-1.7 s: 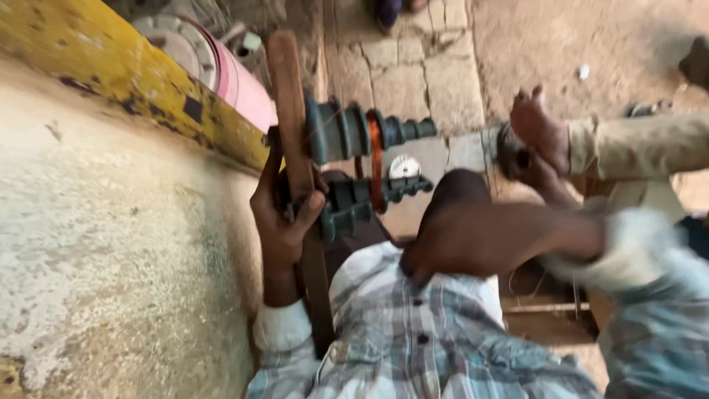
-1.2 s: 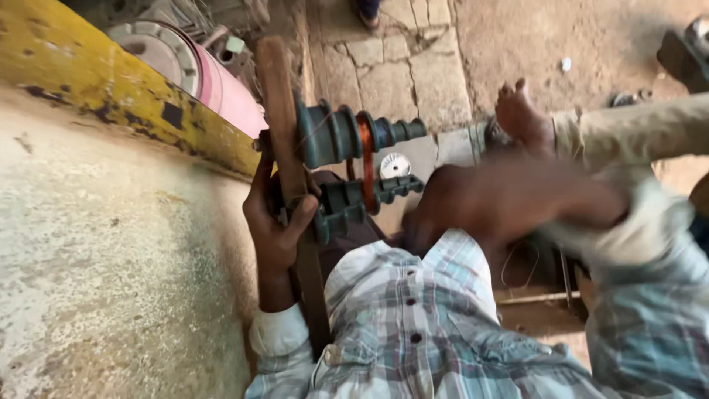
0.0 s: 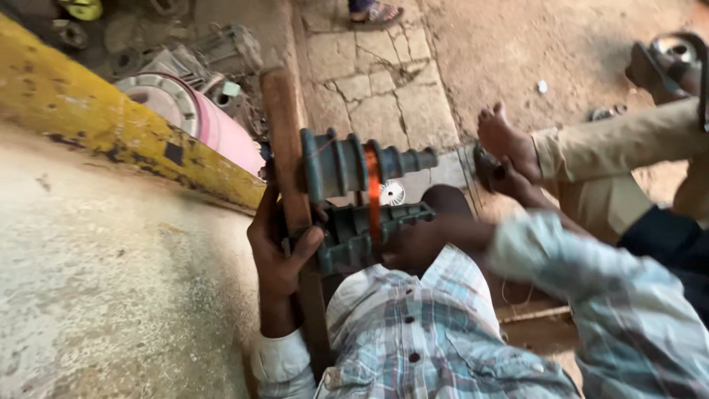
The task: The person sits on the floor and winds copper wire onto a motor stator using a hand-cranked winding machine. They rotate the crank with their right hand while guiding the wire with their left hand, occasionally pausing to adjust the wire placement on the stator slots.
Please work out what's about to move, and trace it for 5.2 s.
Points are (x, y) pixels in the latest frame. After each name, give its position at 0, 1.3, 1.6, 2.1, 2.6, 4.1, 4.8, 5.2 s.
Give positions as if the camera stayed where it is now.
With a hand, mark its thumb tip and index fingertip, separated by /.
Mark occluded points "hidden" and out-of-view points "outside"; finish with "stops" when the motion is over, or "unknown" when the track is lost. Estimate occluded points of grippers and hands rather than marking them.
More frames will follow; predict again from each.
copper wire coil: (374, 195) (381, 202) (360, 195) (373, 199) (385, 200) (369, 194) (378, 195) (379, 195)
small dark blue cloth scrap: hidden hidden (386, 157) (370, 91) (362, 90) hidden (387, 109) (392, 170)
left hand: (320, 227)/(280, 166) (325, 244)/(292, 182) (314, 234)/(276, 182) (324, 238)/(283, 179) (328, 243)/(297, 181) (303, 244)/(275, 175) (319, 236)/(290, 175) (318, 228)/(281, 172)
right hand: (371, 257)/(357, 262) (360, 181)/(357, 182) (405, 173)/(393, 160) (396, 124)/(386, 116) (383, 105)/(393, 116) (423, 177)/(434, 160) (422, 144)/(431, 142) (419, 210)/(425, 209)

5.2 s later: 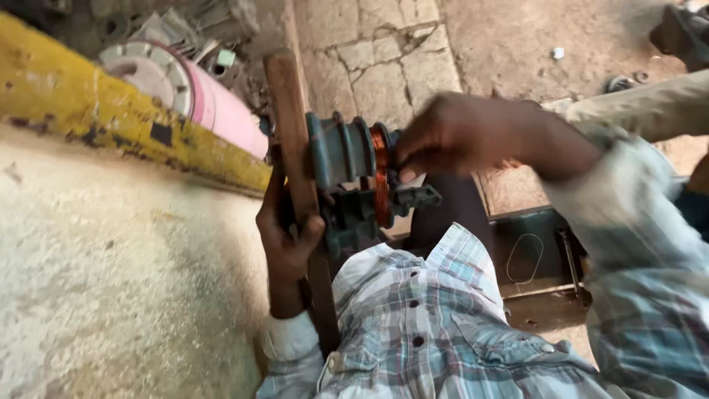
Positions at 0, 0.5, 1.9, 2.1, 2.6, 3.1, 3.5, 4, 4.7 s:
wooden coil winding jig with stepped cones: (321, 192) (329, 195) (278, 173) (267, 176) (265, 197) (278, 194) (278, 194) (293, 203) (299, 196)
copper wire coil: (381, 177) (390, 182) (332, 152) (321, 151) (328, 160) (341, 160) (335, 167) (360, 177) (358, 176)
small dark blue cloth scrap: (395, 150) (383, 64) hidden hidden hidden hidden (478, 190) (448, 202) (411, 218)
left hand: (317, 215)/(277, 152) (324, 221)/(304, 153) (281, 194)/(261, 159) (270, 193)/(250, 156) (269, 224)/(257, 182) (284, 219)/(265, 171) (281, 213)/(248, 161) (296, 236)/(254, 160) (311, 220)/(259, 158)
right hand: (424, 193)/(430, 191) (420, 71)/(409, 72) (385, 157)/(379, 150) (365, 140)/(368, 129) (361, 200)/(353, 187) (410, 200)/(392, 198) (466, 183)/(459, 180) (434, 160)/(429, 161) (493, 172)/(477, 173)

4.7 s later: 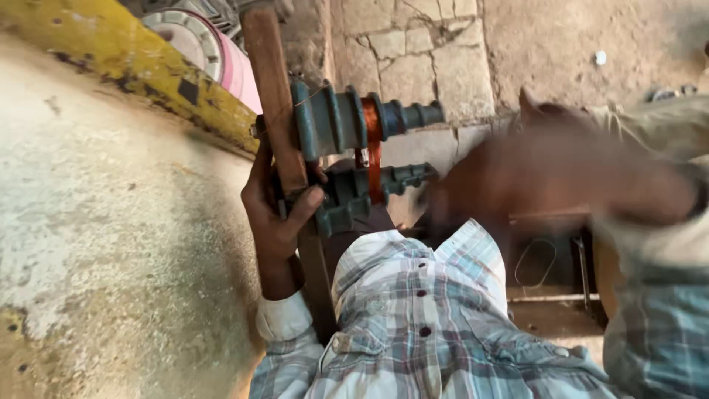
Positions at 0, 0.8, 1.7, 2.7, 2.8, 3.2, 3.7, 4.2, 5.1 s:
wooden coil winding jig with stepped cones: (312, 166) (323, 164) (340, 168) (334, 170) (313, 156) (327, 162) (319, 156) (326, 155) (347, 154)
copper wire coil: (373, 152) (390, 152) (409, 155) (409, 155) (378, 141) (396, 149) (384, 143) (393, 145) (411, 143)
small dark blue cloth scrap: (423, 205) hidden (378, 61) (374, 229) (374, 242) hidden hidden hidden hidden
left hand: (321, 189)/(277, 125) (326, 192)/(283, 121) (342, 194)/(296, 115) (336, 198)/(292, 120) (317, 180)/(269, 106) (330, 186)/(289, 115) (322, 179)/(274, 107) (328, 181)/(294, 112) (347, 180)/(309, 109)
right hand: (513, 166)/(497, 165) (490, 115)/(474, 104) (402, 63)/(400, 61) (439, 82)/(428, 76) (494, 125)/(487, 113) (462, 102)/(455, 88) (472, 115)/(465, 99) (464, 110)/(458, 90) (419, 82)/(410, 72)

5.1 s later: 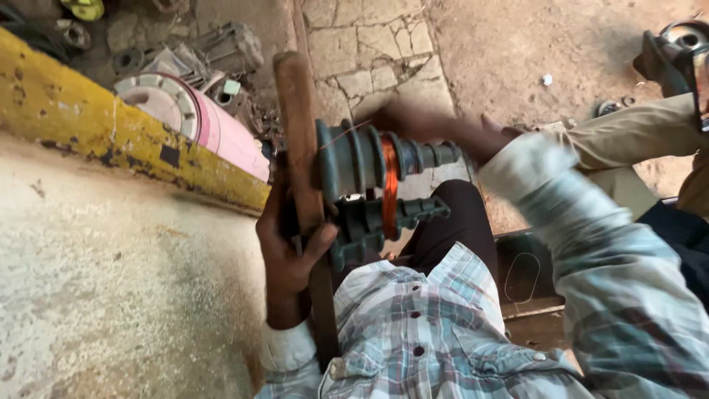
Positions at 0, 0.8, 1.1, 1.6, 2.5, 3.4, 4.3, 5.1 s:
wooden coil winding jig with stepped cones: (330, 202) (306, 194) (310, 199) (304, 197) (320, 201) (336, 205) (305, 200) (299, 192)
copper wire coil: (390, 186) (359, 178) (369, 182) (357, 177) (380, 185) (395, 191) (358, 181) (350, 177)
small dark blue cloth scrap: hidden (414, 213) (365, 262) (382, 302) hidden hidden (378, 285) (391, 318)
left hand: (332, 228)/(289, 162) (311, 214)/(268, 160) (313, 221)/(272, 161) (310, 215)/(264, 160) (323, 226)/(281, 160) (340, 233)/(300, 172) (309, 217)/(269, 161) (296, 207)/(284, 168)
right hand: (391, 125)/(381, 115) (473, 168)/(463, 162) (381, 248)/(370, 244) (389, 258)/(373, 253) (436, 136)/(438, 128) (371, 136)/(361, 133) (389, 288)/(395, 284) (413, 314)/(421, 302)

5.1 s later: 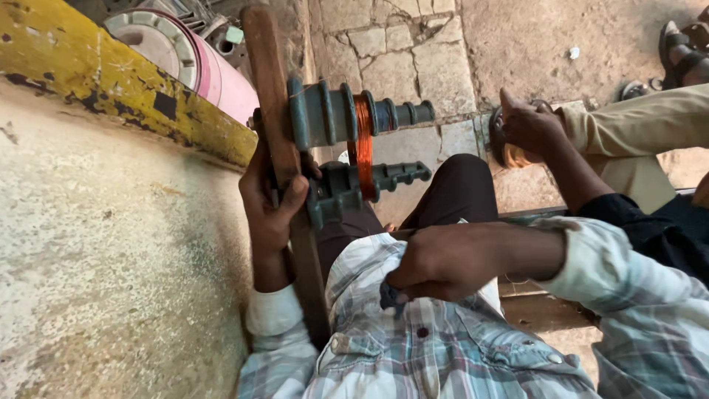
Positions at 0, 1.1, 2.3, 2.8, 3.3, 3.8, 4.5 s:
wooden coil winding jig with stepped cones: (307, 158) (323, 152) (340, 167) (335, 166) (334, 168) (324, 165) (354, 176)
copper wire coil: (363, 147) (379, 143) (399, 156) (391, 155) (388, 156) (377, 151) (414, 167)
small dark blue cloth scrap: (391, 296) (428, 143) (414, 75) (428, 114) (431, 144) (426, 217) (399, 56)
left hand: (302, 176)/(291, 131) (323, 159)/(307, 122) (342, 181)/(316, 130) (338, 182)/(305, 124) (338, 181)/(301, 125) (329, 179)/(298, 133) (353, 199)/(331, 143)
right hand: (414, 294)/(424, 283) (457, 147)/(442, 148) (442, 90)/(427, 88) (464, 113)/(454, 111) (458, 150)/(444, 141) (469, 216)/(485, 208) (418, 59)/(405, 58)

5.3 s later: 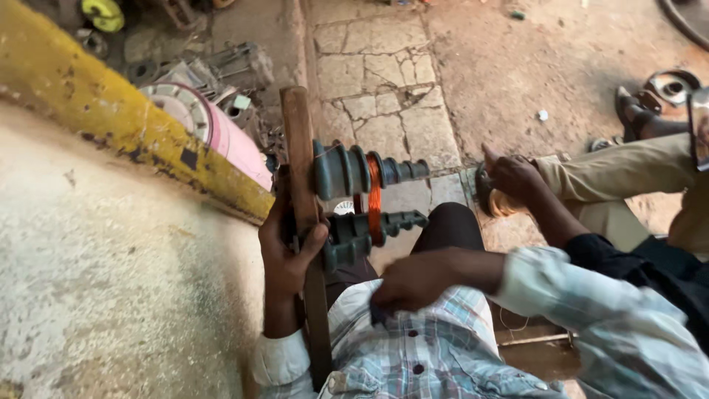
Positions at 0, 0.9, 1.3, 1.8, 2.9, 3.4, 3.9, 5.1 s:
wooden coil winding jig with stepped cones: (326, 211) (340, 211) (323, 211) (335, 212) (331, 207) (337, 209) (345, 213) (325, 209)
copper wire coil: (374, 199) (389, 202) (373, 197) (389, 202) (384, 197) (389, 199) (400, 204) (374, 196)
small dark blue cloth scrap: (380, 313) (438, 166) (382, 328) (373, 283) (371, 299) hidden hidden (377, 310)
left hand: (326, 225)/(293, 170) (343, 224)/(318, 176) (327, 225)/(290, 170) (338, 234)/(307, 172) (335, 228)/(299, 167) (339, 228)/(301, 167) (344, 233)/(312, 171) (322, 223)/(286, 168)
right hand: (446, 210)/(443, 209) (467, 167)/(456, 168) (396, 327)/(394, 318) (368, 288)/(369, 286) (379, 312)/(363, 316) (366, 263)/(372, 262) (365, 218)/(369, 233) (391, 306)/(398, 299)

